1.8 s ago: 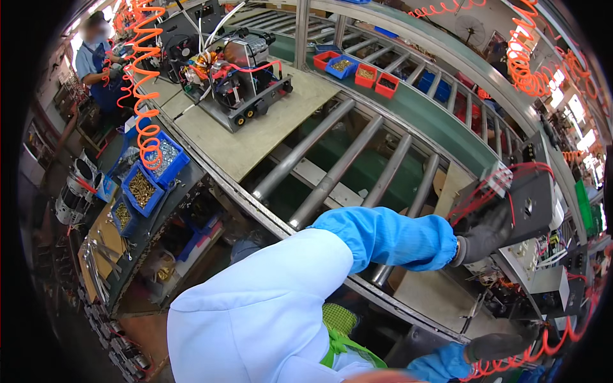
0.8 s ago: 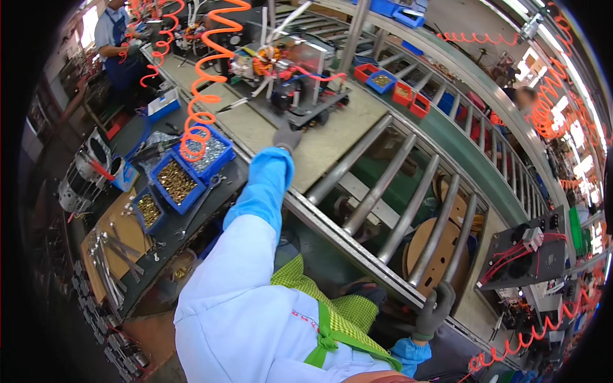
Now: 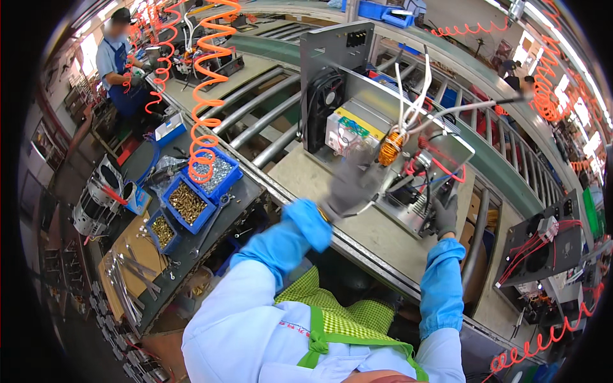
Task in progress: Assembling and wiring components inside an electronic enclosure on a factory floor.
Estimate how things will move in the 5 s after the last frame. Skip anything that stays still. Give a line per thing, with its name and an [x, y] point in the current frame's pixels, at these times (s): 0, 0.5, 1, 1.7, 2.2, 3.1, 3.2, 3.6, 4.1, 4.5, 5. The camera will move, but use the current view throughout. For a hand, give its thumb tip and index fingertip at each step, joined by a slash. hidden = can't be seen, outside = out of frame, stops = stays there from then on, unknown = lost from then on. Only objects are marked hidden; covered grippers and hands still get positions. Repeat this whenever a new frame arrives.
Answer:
open metal chassis with copper coil and white cables: [385, 144] [425, 170] [411, 175] [411, 182] [404, 177] stops
beige pallet board: [369, 191] [398, 214] [403, 217] [393, 225] stops
left hand: [377, 173]/[368, 148] [355, 89]/[353, 81] [325, 91]/[324, 80] [361, 127]/[365, 106] [436, 162]/[442, 141] [376, 168]/[373, 157] [382, 178]/[382, 171] [425, 165]/[423, 146] [363, 212]/[369, 206] [385, 232]/[380, 220] [385, 232]/[379, 223]
right hand: [436, 199]/[455, 196] [468, 222]/[479, 214] [457, 229]/[476, 222] [487, 182]/[497, 162] [513, 177]/[506, 180] [509, 126]/[497, 126] [511, 155]/[497, 149] [425, 223]/[436, 210] [423, 211]/[415, 207] [411, 233]/[407, 224] [386, 253]/[385, 247]

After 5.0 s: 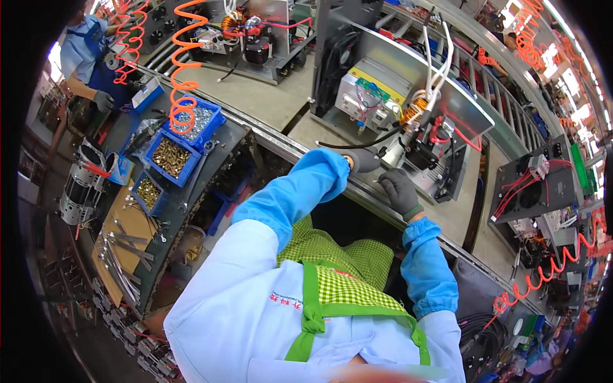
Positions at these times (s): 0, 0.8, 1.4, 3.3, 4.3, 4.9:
long red-handled brush: [97, 169] [97, 169] [97, 169] [98, 165] [87, 148] [110, 164]
left hand: [380, 166]/[373, 158] [474, 146]/[484, 139] [451, 154]/[466, 153] [109, 166]/[104, 169] [90, 160]/[88, 157] [97, 165]/[97, 166]
right hand: [384, 183]/[382, 178] [420, 185]/[424, 174] [482, 173]/[483, 171] [462, 165]/[466, 160] [458, 168]/[457, 171] [464, 177]/[462, 171]

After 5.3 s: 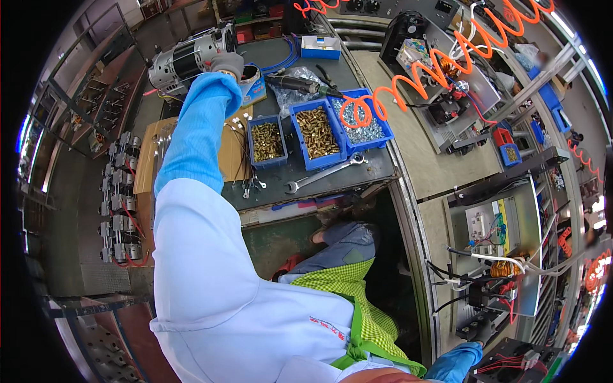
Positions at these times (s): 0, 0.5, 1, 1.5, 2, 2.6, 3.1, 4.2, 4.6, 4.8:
long red-handled brush: [232, 75] [237, 77] [224, 91] [430, 279] [449, 327] [459, 331] [461, 331] [384, 295] [176, 103] [200, 62]
left hand: [230, 68]/[227, 67] [224, 76]/[223, 77] [211, 103]/[209, 96] [388, 266]/[397, 257] [440, 329]/[439, 324] [456, 331]/[453, 329] [456, 333]/[453, 332] [358, 302]/[363, 294] [187, 111]/[189, 106] [206, 64]/[202, 62]
right hand: [480, 321]/[482, 316] [481, 321]/[483, 318] [485, 312]/[485, 309] [485, 305]/[487, 305] [482, 309]/[483, 308] [482, 310]/[484, 309] [482, 310]/[483, 309] [485, 310]/[485, 305] [506, 362]/[516, 356] [439, 341]/[451, 331]

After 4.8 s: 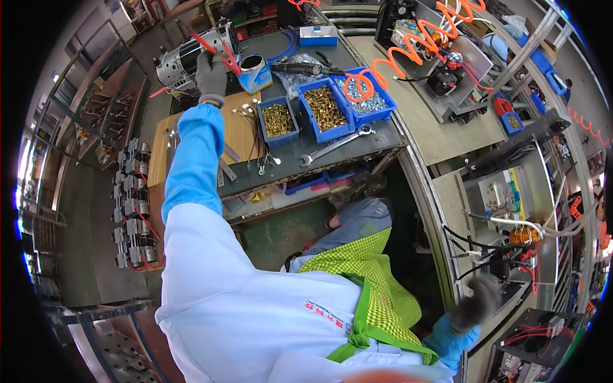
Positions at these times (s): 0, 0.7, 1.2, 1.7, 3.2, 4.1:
long red-handled brush: [213, 52] [226, 60] stops
left hand: [218, 54]/[214, 52] [243, 70]/[229, 67] [347, 102]/[349, 97] [358, 92]/[358, 87] [236, 96]/[238, 97] [192, 93]/[201, 95]
right hand: [468, 297]/[478, 285] [351, 136]/[348, 124] [334, 130]/[330, 126] [331, 129]/[332, 125] [403, 255]/[400, 250] [410, 253]/[406, 247]

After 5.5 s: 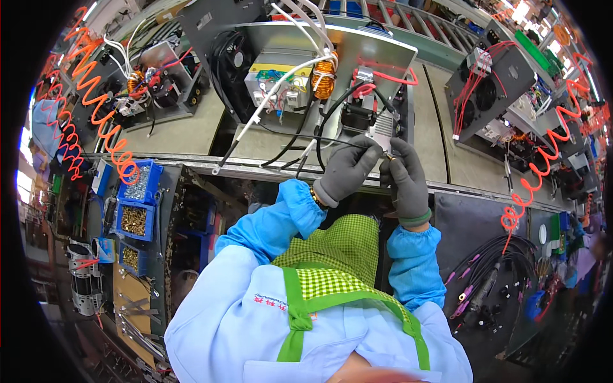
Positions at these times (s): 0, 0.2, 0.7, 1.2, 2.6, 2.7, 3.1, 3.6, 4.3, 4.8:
thin black wire with white connector: [328, 140] [332, 143] [344, 118] [354, 96] [420, 85] [420, 83] [409, 73] [373, 136] [381, 140] [384, 140]
small brass bolt: [390, 156] [395, 161] [398, 123] [398, 119] hidden hidden hidden hidden hidden hidden
left hand: [378, 151]/[379, 150] [386, 161]/[386, 160] [391, 127]/[391, 127] [394, 120]/[397, 117] [390, 86]/[378, 79] [388, 86]/[377, 79] [385, 104]/[371, 81] [365, 126]/[369, 119] [364, 110]/[366, 102] [366, 106]/[367, 102]
right hand: [395, 162]/[392, 145] [394, 166]/[392, 153] [404, 129]/[407, 122] [403, 124]/[405, 120] [393, 97]/[382, 103] [390, 97]/[379, 103] [383, 99]/[374, 103] [377, 105]/[367, 106] [381, 103]/[371, 104] [382, 100]/[373, 102]

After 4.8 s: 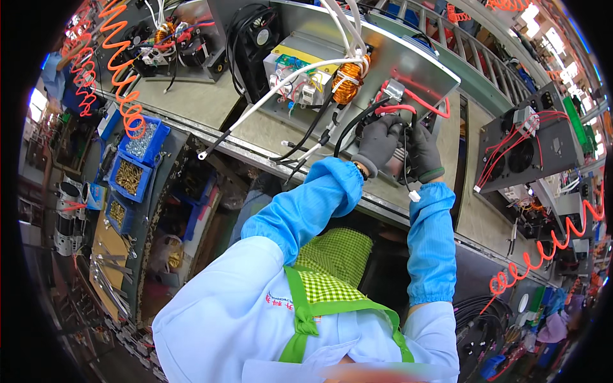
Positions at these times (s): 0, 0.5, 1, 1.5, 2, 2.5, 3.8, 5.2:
thin black wire with white connector: [405, 168] [400, 170] [419, 132] [411, 137] [414, 133] [419, 133] [413, 136] [422, 162]
pneumatic screwdriver on orange coiled hose: [459, 341] [459, 341] [459, 341] [446, 344] [445, 343] [497, 360] [461, 201] [463, 179]
left hand: [399, 126]/[401, 122] [405, 131]/[405, 124] [417, 121]/[395, 121] [418, 118]/[398, 121] [421, 118]/[400, 120] [419, 118]/[399, 120] [417, 120]/[395, 126] [414, 132]/[404, 122]
right hand: [417, 125]/[406, 124] [415, 127]/[405, 125] [400, 135]/[404, 126] [454, 346]/[456, 334] [451, 344]/[450, 333] [495, 357]/[508, 351] [446, 216]/[466, 208] [455, 196]/[472, 185]

